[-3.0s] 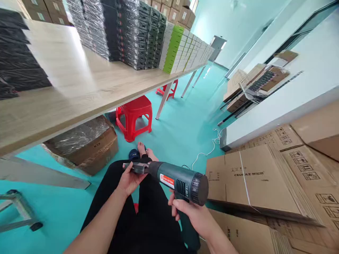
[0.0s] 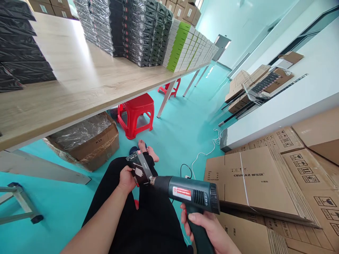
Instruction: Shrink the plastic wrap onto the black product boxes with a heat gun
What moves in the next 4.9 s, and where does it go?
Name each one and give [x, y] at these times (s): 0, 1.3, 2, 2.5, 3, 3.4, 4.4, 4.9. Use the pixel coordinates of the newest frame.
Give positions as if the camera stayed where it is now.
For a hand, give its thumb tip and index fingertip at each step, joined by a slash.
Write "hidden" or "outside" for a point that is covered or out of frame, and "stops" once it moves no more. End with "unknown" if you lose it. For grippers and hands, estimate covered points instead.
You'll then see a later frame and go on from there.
dark green heat gun: [192, 196] [191, 181] [183, 201] [187, 199] [199, 185] [192, 176] [166, 198] [182, 180]
black product box in plastic wrap: [140, 169] [145, 180] [143, 176] [142, 173] [139, 173] [142, 176] [142, 174] [142, 173]
left hand: [133, 169]/[136, 165] [141, 173]/[142, 170] unknown
right hand: [188, 214]/[180, 207] [187, 192]/[180, 188] [188, 226]/[183, 227] [186, 220]/[178, 216] [198, 196]/[190, 193] [191, 185]/[183, 183] [173, 219]/[170, 221] [185, 197]/[179, 195]

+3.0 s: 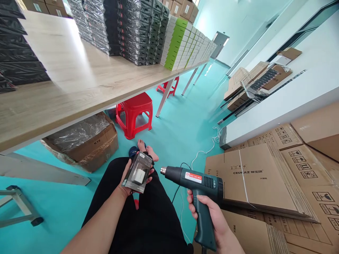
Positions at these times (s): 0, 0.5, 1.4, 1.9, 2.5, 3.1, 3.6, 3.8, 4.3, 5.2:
dark green heat gun: [199, 184] [192, 175] [166, 198] [181, 179] [186, 178] [180, 190] [186, 183] [188, 186] [191, 181] [193, 193]
black product box in plastic wrap: [138, 173] [141, 176] [141, 175] [142, 173] [141, 170] [140, 165] [142, 166] [141, 165] [143, 166] [140, 168]
left hand: [135, 160]/[149, 161] [140, 163]/[150, 165] [138, 165]/[144, 166] [137, 163]/[144, 165] [135, 162]/[144, 161] [136, 160]/[144, 160] [136, 160]/[143, 159] [134, 160]/[142, 158] [134, 160]/[143, 159] [134, 170]/[136, 165]
right hand: [198, 195]/[190, 192] [191, 185]/[183, 182] [173, 219]/[170, 221] [184, 197]/[179, 195] [188, 195]/[182, 194] [179, 208]/[172, 202] [180, 198]/[175, 195] [186, 200]/[179, 196] [187, 193]/[181, 190] [191, 210]/[184, 206]

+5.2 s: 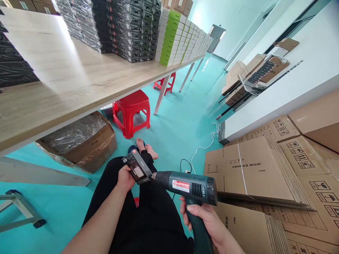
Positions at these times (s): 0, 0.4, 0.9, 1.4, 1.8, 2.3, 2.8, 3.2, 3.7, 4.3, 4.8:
dark green heat gun: [191, 189] [191, 189] [186, 193] [192, 175] [186, 172] [189, 194] [199, 182] [193, 180] [193, 175] [191, 188] [201, 174]
black product box in plastic wrap: [138, 167] [140, 168] [140, 171] [144, 180] [144, 180] [141, 173] [149, 171] [150, 172] [145, 174] [140, 169] [150, 167]
left hand: [132, 169]/[134, 164] [132, 168]/[134, 164] [136, 169]/[138, 166] [140, 173]/[141, 172] [141, 173]/[141, 172] [136, 169]/[136, 168] [143, 174]/[147, 167] [143, 175]/[147, 166] [140, 174]/[143, 168] [138, 162]/[144, 165] [145, 173]/[147, 164]
right hand: [189, 205]/[183, 202] [187, 206]/[180, 203] [187, 213]/[179, 206] [189, 189]/[181, 185] [184, 187]/[177, 184] [189, 216]/[181, 211] [198, 198]/[191, 193] [192, 195]/[186, 192] [191, 190]/[184, 186] [192, 206]/[185, 201] [200, 186]/[193, 183]

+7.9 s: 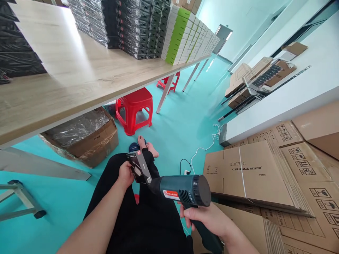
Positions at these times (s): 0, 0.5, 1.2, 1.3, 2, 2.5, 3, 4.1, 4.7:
dark green heat gun: [182, 193] [184, 197] [170, 192] [183, 170] [182, 190] [194, 172] [179, 184] [189, 180] [162, 180]
black product box in plastic wrap: [139, 167] [136, 168] [139, 171] [139, 169] [138, 161] [133, 169] [134, 169] [96, 224] [66, 248]
left hand: [133, 165]/[134, 162] [132, 160]/[139, 158] [135, 159]/[144, 158] [134, 158]/[142, 156] [131, 157]/[137, 154] [135, 160]/[145, 158] [131, 156]/[143, 157] [104, 194]/[110, 173] unknown
right hand: [186, 211]/[181, 211] [190, 220]/[179, 212] [180, 208]/[176, 207] [187, 189]/[181, 186] [182, 211]/[174, 204] [195, 187]/[188, 183] [185, 200]/[182, 201] [171, 167]/[169, 162] [119, 153]/[116, 150]

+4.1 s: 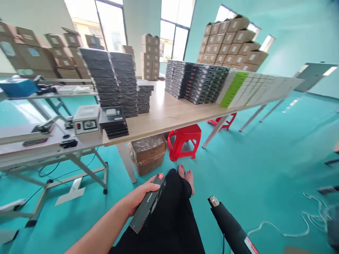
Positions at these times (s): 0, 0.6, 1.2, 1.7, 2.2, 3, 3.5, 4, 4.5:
dark green heat gun: [233, 231] [198, 213] [191, 208] [200, 209] [180, 193] hidden hidden hidden hidden
black product box in plastic wrap: [149, 203] [132, 207] [116, 212] [111, 218] [109, 193] [111, 112] [111, 111] stops
right hand: [211, 201]/[209, 196] [168, 166]/[166, 163] [173, 162]/[167, 162] [173, 159]/[168, 158] [168, 158]/[167, 155] unknown

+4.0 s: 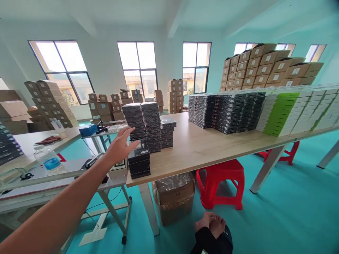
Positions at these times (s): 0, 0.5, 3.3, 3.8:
black product box in plastic wrap: [168, 121] [167, 120] outside outside
left hand: [139, 142]/[138, 128] [174, 128]/[176, 120] outside outside
right hand: [227, 208]/[229, 203] [228, 220]/[223, 208] unknown

